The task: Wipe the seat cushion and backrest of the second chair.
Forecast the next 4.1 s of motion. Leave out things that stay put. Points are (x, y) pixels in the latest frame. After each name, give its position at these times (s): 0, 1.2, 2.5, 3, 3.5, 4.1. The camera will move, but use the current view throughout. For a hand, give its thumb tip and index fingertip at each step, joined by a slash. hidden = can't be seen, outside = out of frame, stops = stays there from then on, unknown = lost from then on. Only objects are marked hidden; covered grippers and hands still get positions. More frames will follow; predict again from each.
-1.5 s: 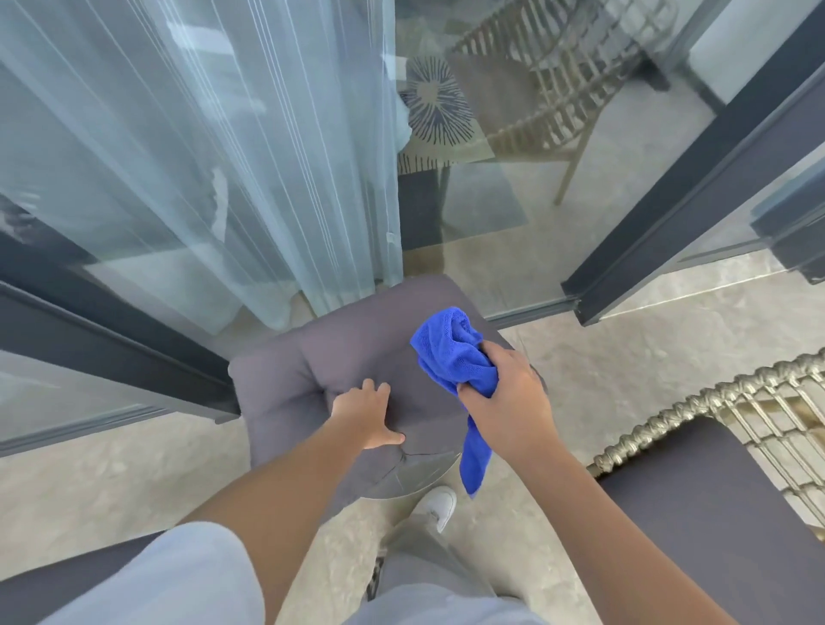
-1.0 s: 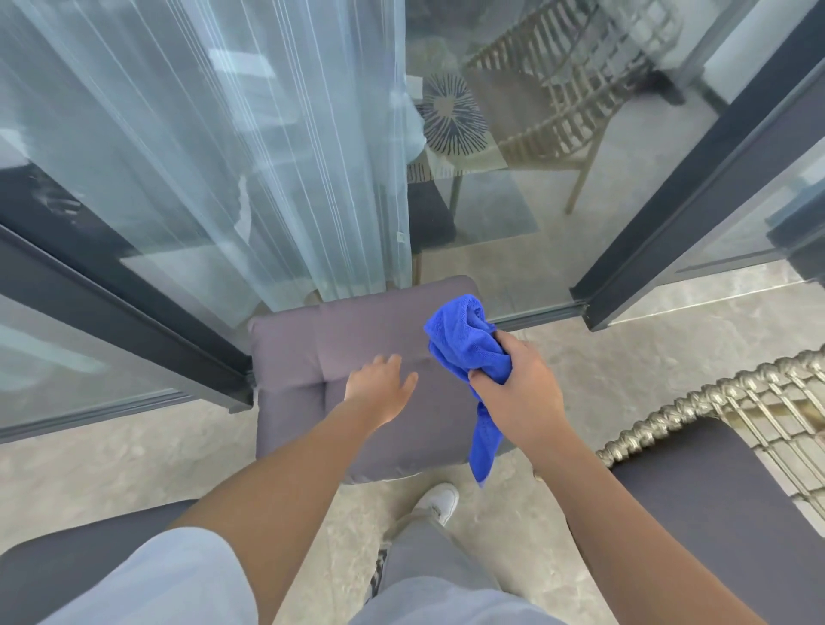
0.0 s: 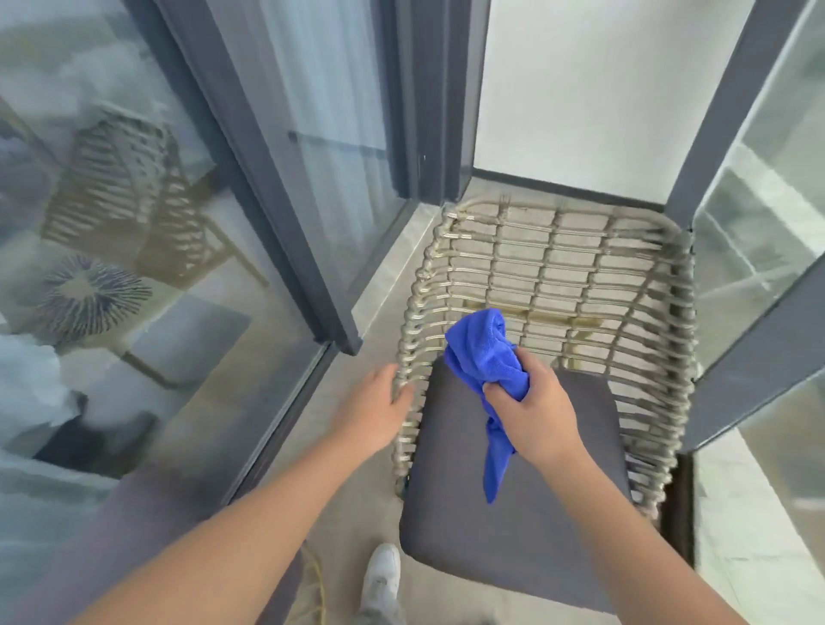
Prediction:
blue cleaning cloth: (487, 363) (458, 342) (544, 370) (474, 357) (479, 362) (592, 382)
left hand: (410, 381)/(396, 365) (416, 335)/(411, 335) stops
right hand: (491, 385)/(490, 374) (450, 357)/(457, 340) (532, 384)/(554, 368) (456, 363)/(472, 347) (475, 376)/(477, 351) (584, 398)/(602, 382)

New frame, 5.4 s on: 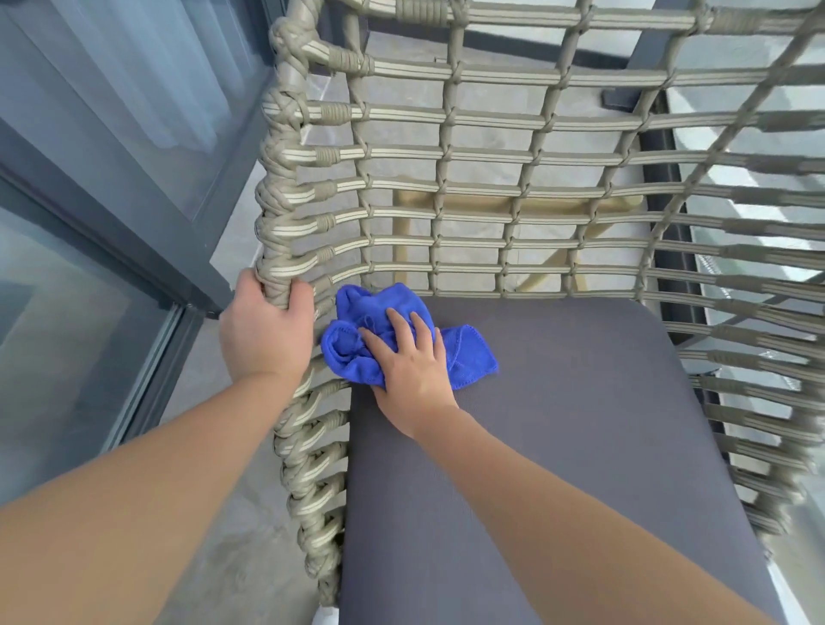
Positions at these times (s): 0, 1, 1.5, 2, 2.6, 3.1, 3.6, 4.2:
blue cleaning cloth: (389, 335) (632, 349) (653, 380) (723, 541) (597, 611) (440, 589) (467, 341) (411, 370)
left hand: (294, 279)/(281, 291) (472, 458)/(409, 386) (473, 456)/(413, 385) (472, 462)/(411, 388) (404, 545)/(415, 441) (377, 521)/(412, 446) (402, 534)/(407, 448) (382, 462)/(367, 432)
right hand: (373, 378)/(366, 327) (634, 394)/(646, 349) (653, 435)/(661, 387) (700, 605)/(730, 551) outside/(587, 601) outside/(442, 572) (469, 381)/(482, 326) (396, 431)/(395, 368)

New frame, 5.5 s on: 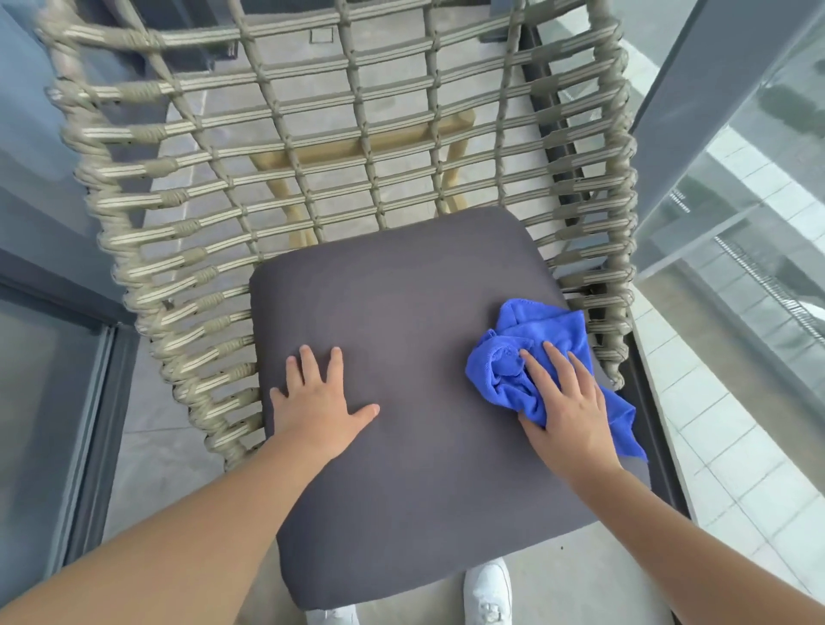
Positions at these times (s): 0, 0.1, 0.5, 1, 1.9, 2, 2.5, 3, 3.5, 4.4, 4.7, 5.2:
blue cleaning cloth: (538, 363) (536, 356) (499, 259) (376, 266) (532, 345) (554, 357) (573, 404) (586, 421) (425, 352) (428, 349) (422, 340) (383, 312)
left hand: (377, 399)/(333, 343) (377, 399)/(335, 343) (370, 406)/(339, 343) (366, 409)/(337, 345) (368, 409)/(337, 342) (368, 409)/(336, 343) (368, 411)/(334, 346) (366, 409)/(333, 346) (287, 368)/(283, 315) (157, 124)/(170, 104) (180, 159)/(180, 162) (186, 160)/(169, 164)
right hand: (522, 415)/(527, 359) (517, 400)/(528, 349) (469, 284)/(498, 252) (354, 302)/(364, 259) (514, 389)/(524, 342) (533, 398)/(550, 353) (534, 451)/(570, 403) (534, 444)/(590, 412) (384, 384)/(412, 336) (382, 385)/(418, 335) (381, 370)/(418, 325) (354, 346)/(366, 330)

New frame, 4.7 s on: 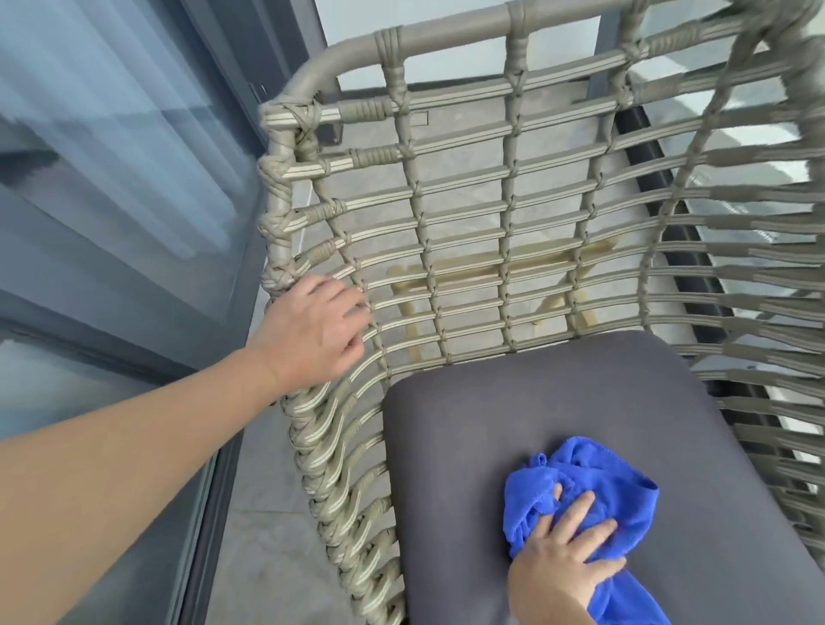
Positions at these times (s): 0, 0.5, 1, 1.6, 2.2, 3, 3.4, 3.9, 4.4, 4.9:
blue cleaning cloth: (580, 505) (540, 476) (353, 108) (349, 231) (363, 299) (317, 154) (355, 266) (374, 394) (337, 170) (351, 240)
left hand: (358, 327)/(353, 323) (362, 326)/(343, 325) (371, 322)/(345, 328) (372, 326)/(351, 336) (363, 330)/(337, 346) (367, 343)/(334, 350) (366, 343)/(338, 350) (363, 316)/(356, 322) (279, 200)/(285, 227) (272, 200)/(282, 236)
right hand: (528, 531)/(576, 489) (513, 518)/(519, 493) (360, 159)/(349, 120) (329, 269)/(344, 242) (356, 333)/(364, 323) (317, 198)/(321, 164) (349, 307)/(349, 291) (369, 356)/(363, 355) (329, 202)/(333, 185) (342, 283)/(332, 250)

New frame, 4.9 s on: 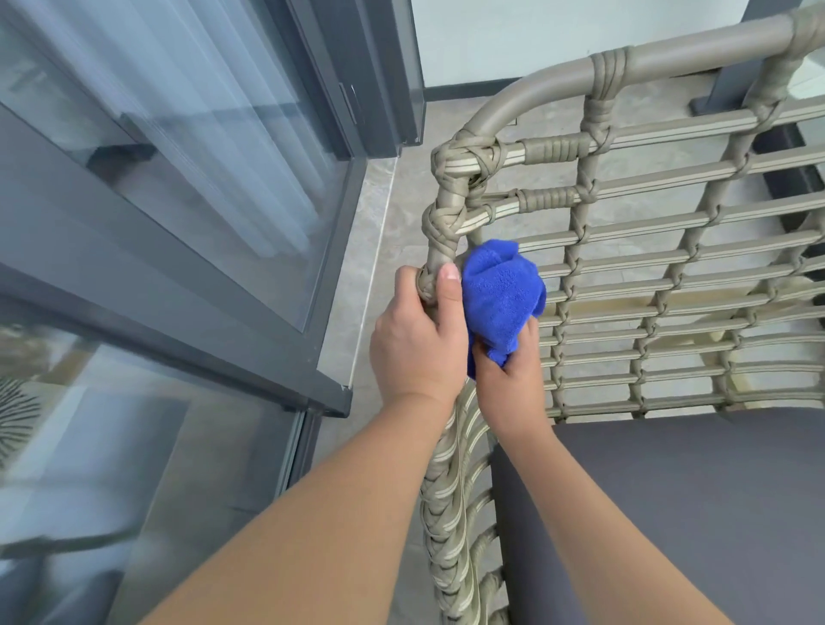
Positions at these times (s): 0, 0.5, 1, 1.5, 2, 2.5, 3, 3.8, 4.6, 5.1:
blue cleaning cloth: (501, 296) (500, 389) (506, 293) (501, 270) (493, 406) (502, 349) (493, 272) (485, 497) (500, 276) (486, 431)
left hand: (443, 265)/(434, 295) (434, 265)/(426, 295) (438, 260)/(429, 291) (438, 261)/(430, 294) (436, 259)/(428, 296) (433, 258)/(425, 294) (432, 257)/(425, 300) (431, 259)/(430, 312) (428, 357)/(423, 378) (427, 354)/(424, 371)
right hand: (480, 341)/(483, 311) (494, 429)/(493, 428) (497, 321)/(507, 280) (483, 328)/(479, 296) (490, 447)/(483, 441) (501, 375)/(498, 345) (480, 338)/(470, 313) (492, 549)/(478, 528) (491, 315)/(485, 310) (481, 482)/(465, 473)

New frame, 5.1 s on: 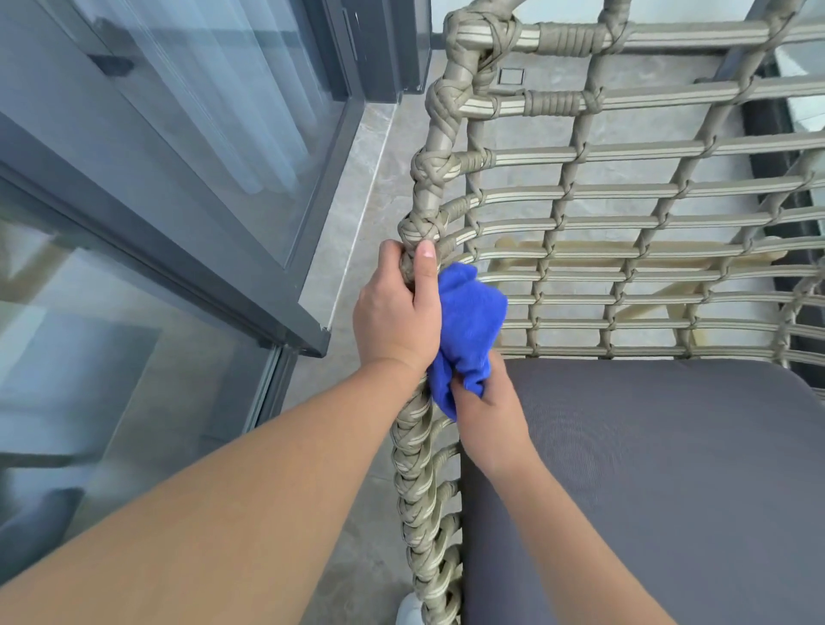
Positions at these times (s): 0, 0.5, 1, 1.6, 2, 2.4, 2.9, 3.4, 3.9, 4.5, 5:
blue cleaning cloth: (467, 330) (460, 434) (507, 235) (467, 296) (471, 345) (548, 367) (561, 363) (534, 385) (505, 344) (464, 272) (446, 380)
left hand: (418, 243)/(412, 267) (417, 245)/(413, 267) (418, 244)/(411, 266) (418, 244)/(412, 267) (418, 246)/(412, 267) (417, 245)/(411, 265) (412, 243)/(410, 268) (413, 243)/(411, 267) (419, 243)/(414, 268) (412, 243)/(407, 263) (400, 243)/(399, 271)
right hand: (456, 380)/(443, 364) (460, 472)/(447, 462) (533, 250)/(556, 190) (466, 352)/(459, 337) (483, 395)/(477, 379) (590, 418)/(581, 363) (574, 429)/(560, 361) (495, 412)/(530, 358) (514, 351)/(513, 337) (461, 290)/(460, 265) (442, 407)/(444, 390)

